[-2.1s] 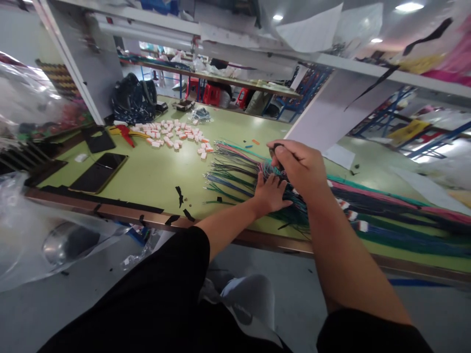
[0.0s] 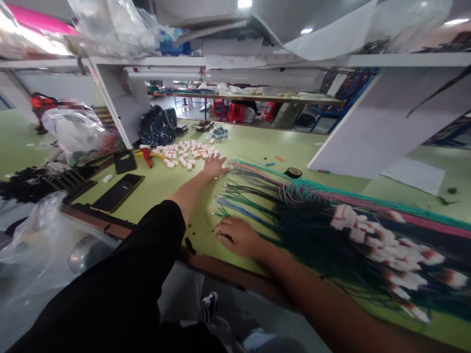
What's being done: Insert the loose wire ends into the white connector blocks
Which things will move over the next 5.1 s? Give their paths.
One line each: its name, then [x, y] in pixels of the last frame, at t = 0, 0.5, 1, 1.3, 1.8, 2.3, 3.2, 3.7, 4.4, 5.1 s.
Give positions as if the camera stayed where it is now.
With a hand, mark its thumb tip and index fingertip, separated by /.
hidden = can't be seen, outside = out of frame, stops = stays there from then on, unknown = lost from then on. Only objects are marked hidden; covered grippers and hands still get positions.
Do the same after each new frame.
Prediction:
white and orange connector block: hidden [217, 181] [214, 186] [216, 185] [221, 205] [223, 205] [225, 209] [226, 212] [226, 212] [215, 221]
handful of white connector blocks: [210, 153] [208, 165] [194, 179] [184, 189] stops
dark green wire: [235, 235] [234, 233] [235, 233] [236, 232] [237, 227] [244, 218] [243, 224] [240, 227] [240, 222] [242, 232]
left hand: [229, 168]/[225, 158] [217, 169]/[216, 164] unknown
right hand: [219, 234]/[216, 236] [219, 236]/[217, 239] [222, 231]/[221, 231] [223, 224]/[224, 228] [226, 223]/[220, 220] [239, 218]/[237, 224] [237, 220]/[235, 226] [234, 222]/[232, 230] [233, 218]/[230, 224] [253, 213]/[250, 216]

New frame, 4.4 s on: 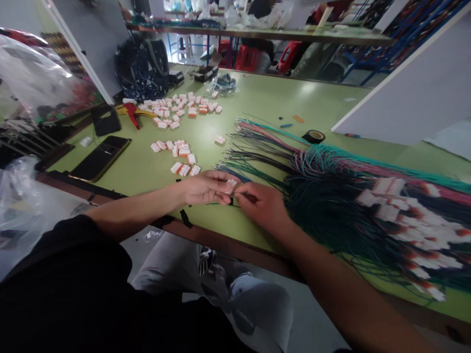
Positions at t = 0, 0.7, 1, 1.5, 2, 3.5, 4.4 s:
white and orange connector block: [231, 184] [217, 196] [217, 197] [218, 198] [218, 199] [229, 194] [228, 186]
dark green wire: [249, 197] [254, 211] [258, 214] [259, 214] [260, 215] [259, 211] hidden
blue wire: hidden [254, 186] [254, 186] [261, 189] [264, 189] [255, 186] [254, 198]
left hand: [233, 189]/[238, 183] [217, 205]/[227, 200] [217, 206]/[227, 202] [218, 208]/[226, 203] [218, 208]/[226, 203] [230, 202]/[236, 194] [231, 196]/[235, 184]
right hand: [238, 190]/[235, 196] [262, 183]/[258, 186] [276, 190]/[270, 190] [273, 193]/[266, 191] [266, 191]/[264, 192] [247, 187]/[243, 185] [246, 192]/[245, 200]

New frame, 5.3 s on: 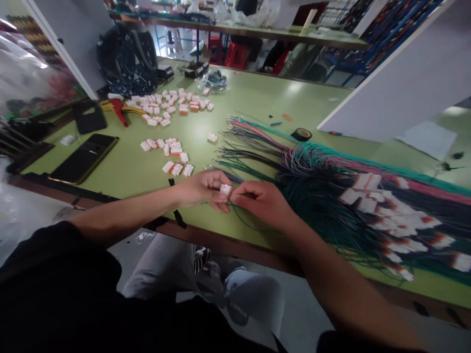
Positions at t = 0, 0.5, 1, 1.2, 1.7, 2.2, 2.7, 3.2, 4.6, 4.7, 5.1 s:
white and orange connector block: [226, 190] [226, 203] [226, 203] [227, 198] [225, 181] [225, 180] [227, 190] [227, 188] [227, 187] [227, 185] [226, 180]
dark green wire: [249, 224] [260, 243] [259, 241] [260, 239] [255, 232] [250, 226] [246, 220] [247, 220] [252, 219] [252, 217] hidden
blue wire: [249, 196] [260, 212] [261, 213] [262, 210] hidden hidden hidden hidden [257, 199] [256, 198] [258, 194]
thin dark wire: hidden [258, 173] [271, 165] [273, 166] [252, 186] [251, 190] [245, 196] [245, 195] [258, 191] [257, 190] [258, 186]
black wire: hidden hidden hidden hidden hidden hidden hidden [258, 158] [260, 155] [265, 151] [277, 148]
left hand: [232, 201]/[228, 190] [227, 215]/[231, 203] [225, 213]/[230, 202] [227, 207]/[230, 198] [227, 190]/[230, 179] [231, 190]/[229, 180] [232, 199]/[228, 185] [233, 197]/[229, 184] [234, 196]/[232, 184] [234, 194]/[232, 182] [233, 187]/[229, 178]
right hand: [235, 190]/[233, 198] [261, 171]/[259, 175] [271, 168]/[266, 169] [261, 169]/[258, 166] [239, 185]/[236, 188] [242, 189]/[241, 194] [234, 193]/[235, 200] [233, 195]/[234, 201] [263, 153]/[261, 154] [267, 152]/[264, 152] [272, 151]/[267, 150]

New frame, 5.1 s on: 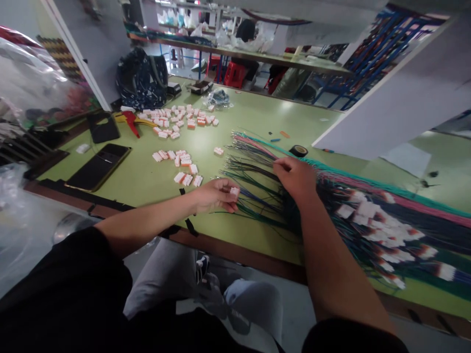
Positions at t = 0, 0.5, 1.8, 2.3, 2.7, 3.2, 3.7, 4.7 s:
black wire: [280, 165] [257, 182] [256, 185] [254, 186] [253, 188] [271, 196] [264, 190] hidden
thin grey wire: hidden hidden hidden hidden hidden [266, 159] [279, 153] [256, 189]
left hand: [242, 200]/[237, 191] [237, 193]/[235, 183] [238, 192]/[235, 182] [240, 194]/[235, 184] [239, 194]/[233, 185] [245, 204]/[238, 195] [237, 195]/[234, 186] [236, 191]/[235, 182]
right hand: [275, 167]/[270, 166] [244, 184]/[242, 186] [242, 189]/[244, 193] [242, 187]/[247, 195] [237, 189]/[242, 197] [270, 163]/[266, 165] [274, 156]/[272, 154] [246, 186]/[244, 192]

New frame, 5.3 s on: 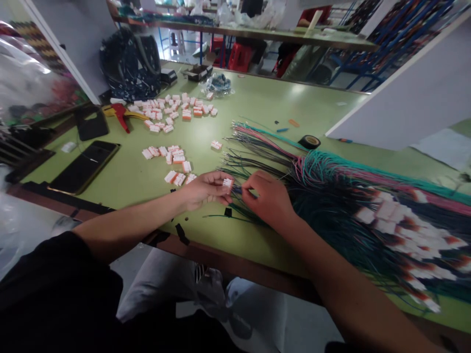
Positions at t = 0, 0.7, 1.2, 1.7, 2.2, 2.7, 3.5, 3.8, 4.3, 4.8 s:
white and orange connector block: [227, 183] [229, 187] [229, 188] [230, 193] [229, 191] [227, 186] stops
thin grey wire: [252, 191] [247, 194] [249, 194] [266, 185] [265, 183] hidden hidden hidden hidden hidden
thin pinkish wire: hidden hidden hidden [290, 150] [300, 144] [266, 176] [257, 184] [256, 188] [254, 190] [247, 189]
left hand: [233, 190]/[232, 182] [236, 194]/[234, 190] [237, 195]/[235, 192] [236, 201]/[236, 193] [237, 197]/[235, 190] [233, 193]/[233, 183] [232, 191]/[234, 183] [232, 191]/[233, 182] stops
right hand: [245, 187]/[244, 194] [236, 190]/[235, 198] [237, 192]/[235, 198] [292, 152]/[288, 154] [294, 145]/[289, 149] [253, 179]/[249, 176] [246, 184]/[244, 190] [245, 187]/[245, 192] [243, 188]/[242, 192] [236, 187]/[234, 192]

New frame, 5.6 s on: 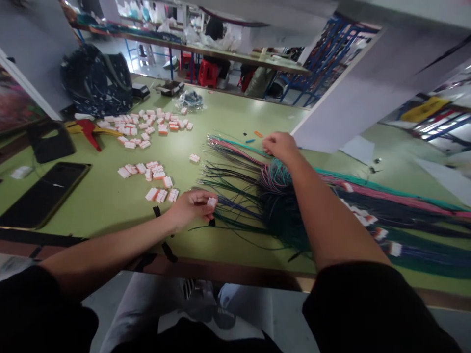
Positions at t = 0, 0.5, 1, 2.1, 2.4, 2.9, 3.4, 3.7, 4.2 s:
pink wire: hidden [263, 158] [270, 156] [250, 184] stops

